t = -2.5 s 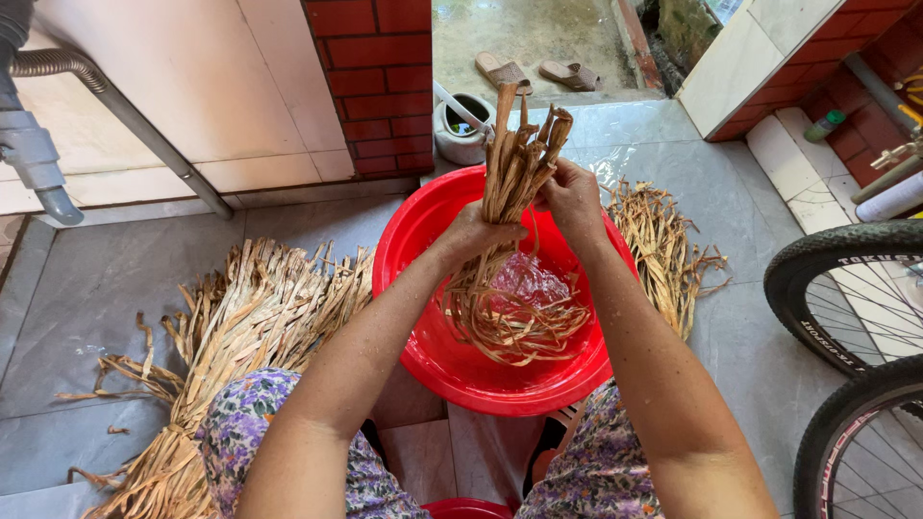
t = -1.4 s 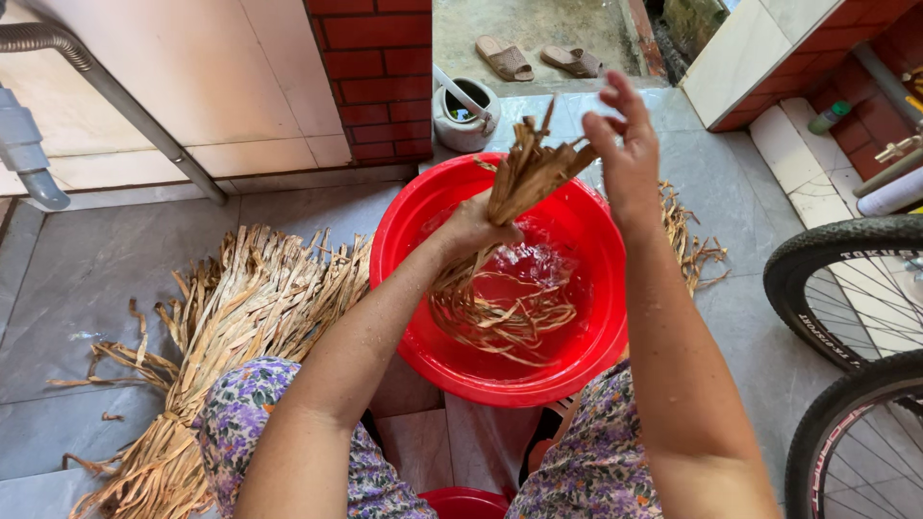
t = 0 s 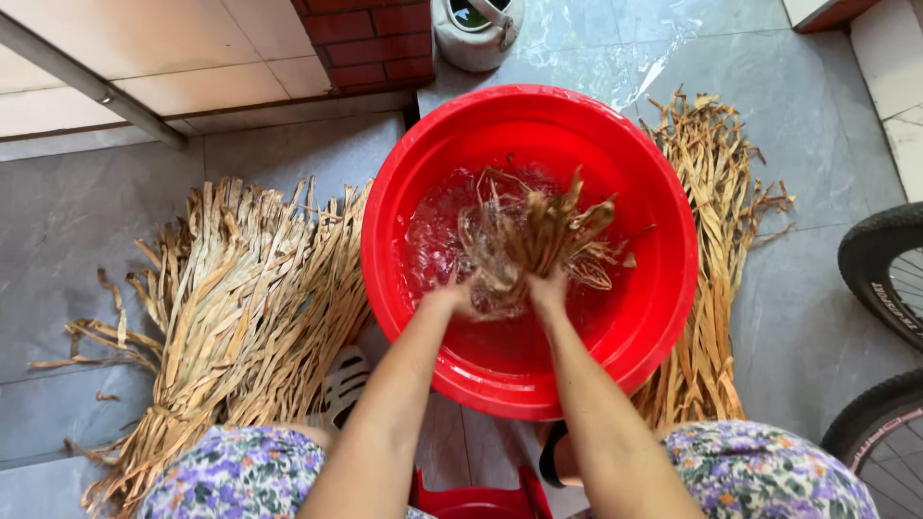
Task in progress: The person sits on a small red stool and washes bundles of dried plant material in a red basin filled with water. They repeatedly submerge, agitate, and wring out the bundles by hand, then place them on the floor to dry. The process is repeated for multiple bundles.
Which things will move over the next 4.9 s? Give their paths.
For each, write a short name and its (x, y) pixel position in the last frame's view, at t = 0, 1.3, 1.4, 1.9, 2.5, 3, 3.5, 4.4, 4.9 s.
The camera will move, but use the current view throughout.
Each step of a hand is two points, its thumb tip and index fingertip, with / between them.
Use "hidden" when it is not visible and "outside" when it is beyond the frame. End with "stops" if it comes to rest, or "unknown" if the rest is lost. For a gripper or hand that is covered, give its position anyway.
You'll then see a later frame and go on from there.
bundle of dried plant strips: (526, 252) (615, 85) (582, 90) (714, 166) (865, 291) (726, 272) hidden hidden hidden
left hand: (481, 323)/(476, 269) (617, 115)/(593, 43) (570, 136)/(559, 101) (651, 195)/(675, 132) (539, 146)/(536, 91) (381, 169)/(378, 144) (242, 375)/(232, 355) (296, 410)/(267, 359) (269, 382)/(258, 381)
right hand: (525, 274)/(531, 259) (696, 22)/(684, 4) (642, 180)/(663, 126) (750, 155)/(759, 155) (838, 300)/(887, 286) (697, 359)/(742, 367) unknown

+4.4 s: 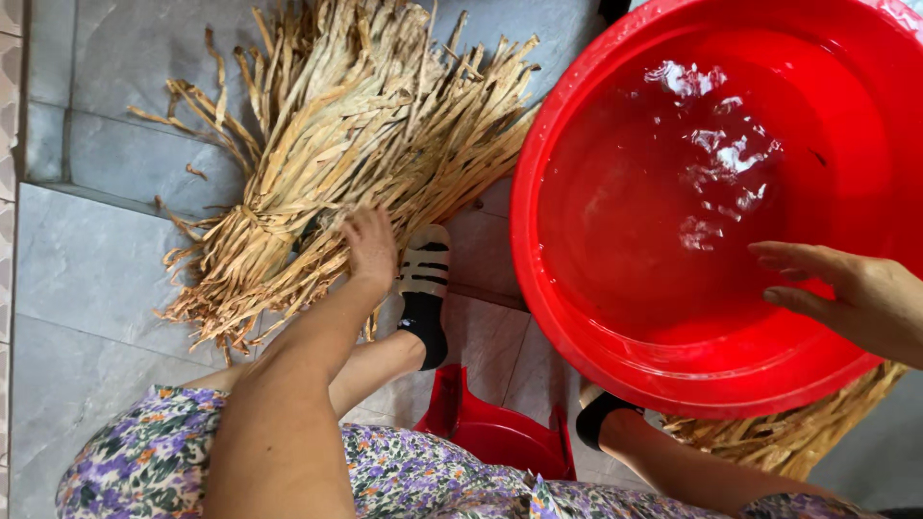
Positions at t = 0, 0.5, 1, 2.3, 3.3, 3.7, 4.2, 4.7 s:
bundle of dried plant strips: hidden (405, 189) (389, 93) (887, 216) (743, 246) (740, 270) (744, 296) (791, 305)
left hand: (384, 268)/(372, 209) (367, 231)/(356, 224) (346, 139)/(342, 109) (540, 202)/(519, 212) outside (528, 157)/(526, 122) (583, 125)/(558, 115) outside
right hand: (764, 299)/(759, 247) (778, 296)/(772, 249) (747, 285)/(740, 222) outside (725, 283)/(724, 278) (720, 302)/(716, 305) (695, 300)/(693, 304) (707, 297)/(713, 287)

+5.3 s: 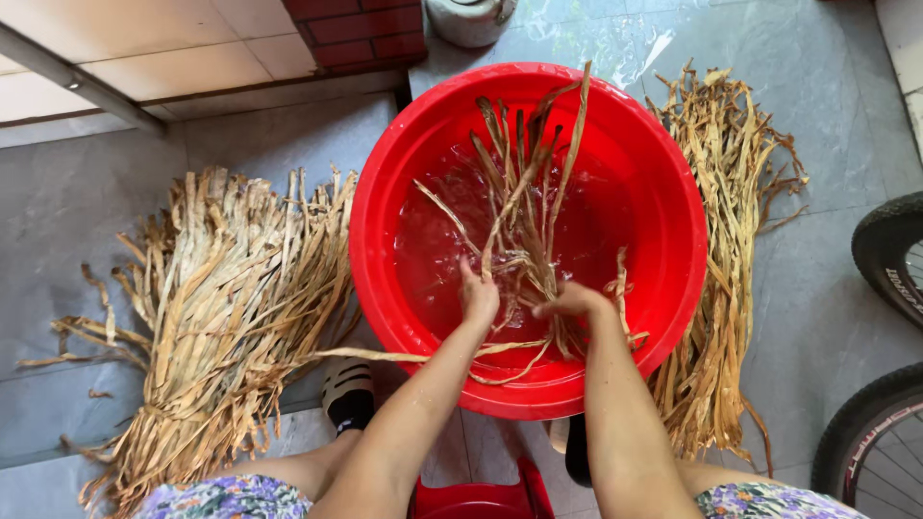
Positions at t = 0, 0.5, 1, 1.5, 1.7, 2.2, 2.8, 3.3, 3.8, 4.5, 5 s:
bundle of dried plant strips: (531, 252) (488, 242) (512, 261) (499, 249) (494, 247) (514, 276) (472, 284) (505, 194) (495, 201) (479, 211) (456, 191)
left hand: (484, 270)/(459, 249) (453, 223)/(453, 222) (475, 227)/(489, 235) (480, 226)/(509, 235) (481, 227)/(506, 239) (501, 241)/(488, 248) (480, 238)/(478, 253) (488, 127)/(499, 140) unknown
right hand: (537, 314)/(542, 293) (501, 243)/(505, 238) (556, 210)/(554, 216) (507, 221)/(492, 238) (495, 223)/(483, 225) (537, 220)/(532, 224) (499, 241)/(501, 237) (539, 233)/(529, 228) (584, 230)/(616, 208) (587, 213)/(604, 187) (448, 249)/(480, 196)

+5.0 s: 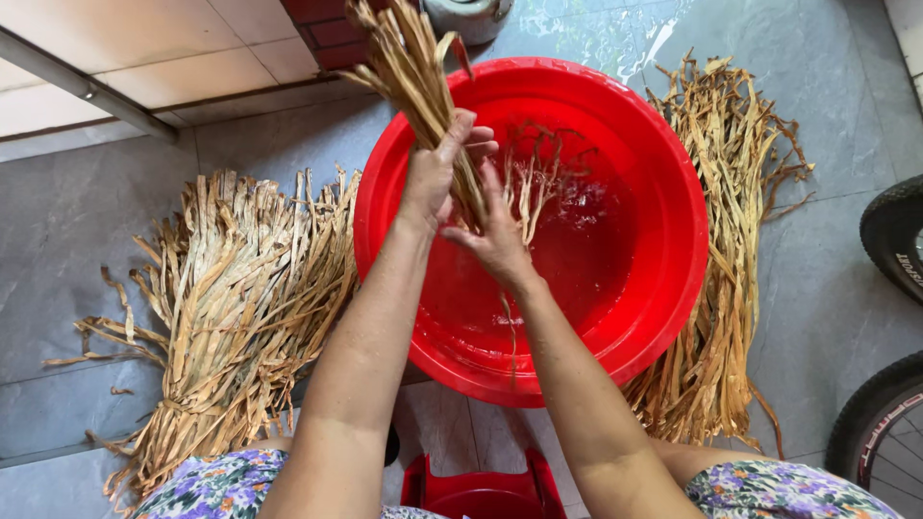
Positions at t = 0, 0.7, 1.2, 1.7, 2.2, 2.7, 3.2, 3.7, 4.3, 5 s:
bundle of dried plant strips: (459, 166) (477, 196) (452, 151) (389, 167) (465, 232) (466, 234) (505, 263) (448, 216) (493, 254) (498, 254)
left hand: (471, 126)/(477, 126) (489, 187)/(500, 192) (467, 117)/(476, 111) (277, 18)/(302, 37) (455, 200)/(453, 212) (456, 225)/(468, 224) (486, 225)/(491, 236) (462, 212)/(477, 218) (470, 224)/(465, 228) (483, 222)/(486, 229)
right hand: (450, 223)/(482, 171) (538, 120)/(530, 107) (460, 186)/(466, 154) (569, 247)/(561, 247) (524, 239)/(551, 227) (464, 236)/(472, 230) (545, 213)/(535, 242) (423, 238)/(440, 219) (576, 211)/(572, 215) (564, 209)/(571, 220)

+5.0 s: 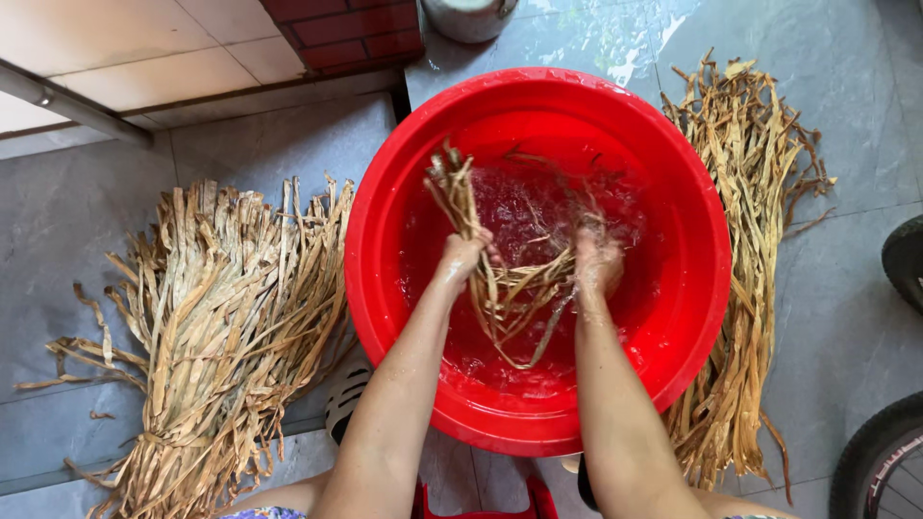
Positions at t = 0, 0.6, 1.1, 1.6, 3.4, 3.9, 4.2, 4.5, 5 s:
bundle of dried plant strips: (505, 274) (487, 294) (540, 140) (552, 255) hidden (798, 335) (779, 292) hidden hidden
left hand: (488, 238)/(491, 245) (465, 269)/(457, 272) (607, 149)/(553, 134) (527, 317)/(531, 267) (449, 249)/(446, 195) (435, 260)/(431, 208) (367, 271)/(366, 222) (231, 325)/(219, 277) (280, 422)/(254, 365)
right hand: (578, 226)/(585, 236) (521, 292)/(538, 275) (571, 207)/(566, 146) (563, 258)/(571, 243) outside (796, 436)/(811, 418) (738, 448)/(731, 399) (742, 433)/(735, 380) (652, 355)/(615, 303)

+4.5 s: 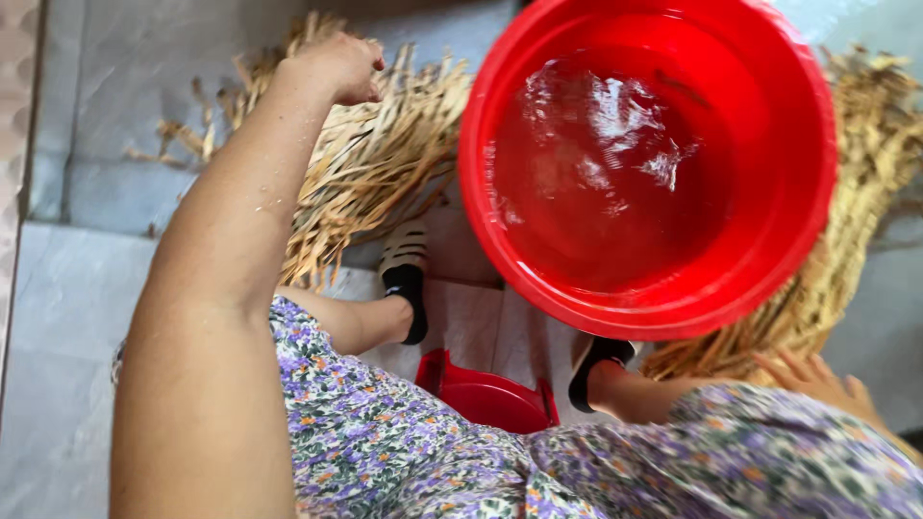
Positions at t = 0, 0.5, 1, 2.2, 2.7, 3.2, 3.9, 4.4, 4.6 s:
bundle of dried plant strips: hidden hidden hidden (391, 211) (389, 210) (348, 132) (401, 186) (416, 159) (435, 103)
left hand: (377, 104)/(380, 65) (352, 236)/(348, 183) (371, 279)/(356, 246) (382, 274)/(351, 235) (360, 241)/(351, 241) (315, 151)/(319, 124) (358, 196)/(370, 180) (406, 262)/(411, 247) (396, 240)/(401, 228)
right hand: (756, 378)/(768, 330) (718, 246)/(703, 193) (656, 246)/(647, 218) (664, 245)/(655, 229) (663, 228)/(653, 208) (465, 179)/(461, 167) (393, 184)/(388, 191) (414, 159)/(411, 164) (431, 106)/(430, 113)

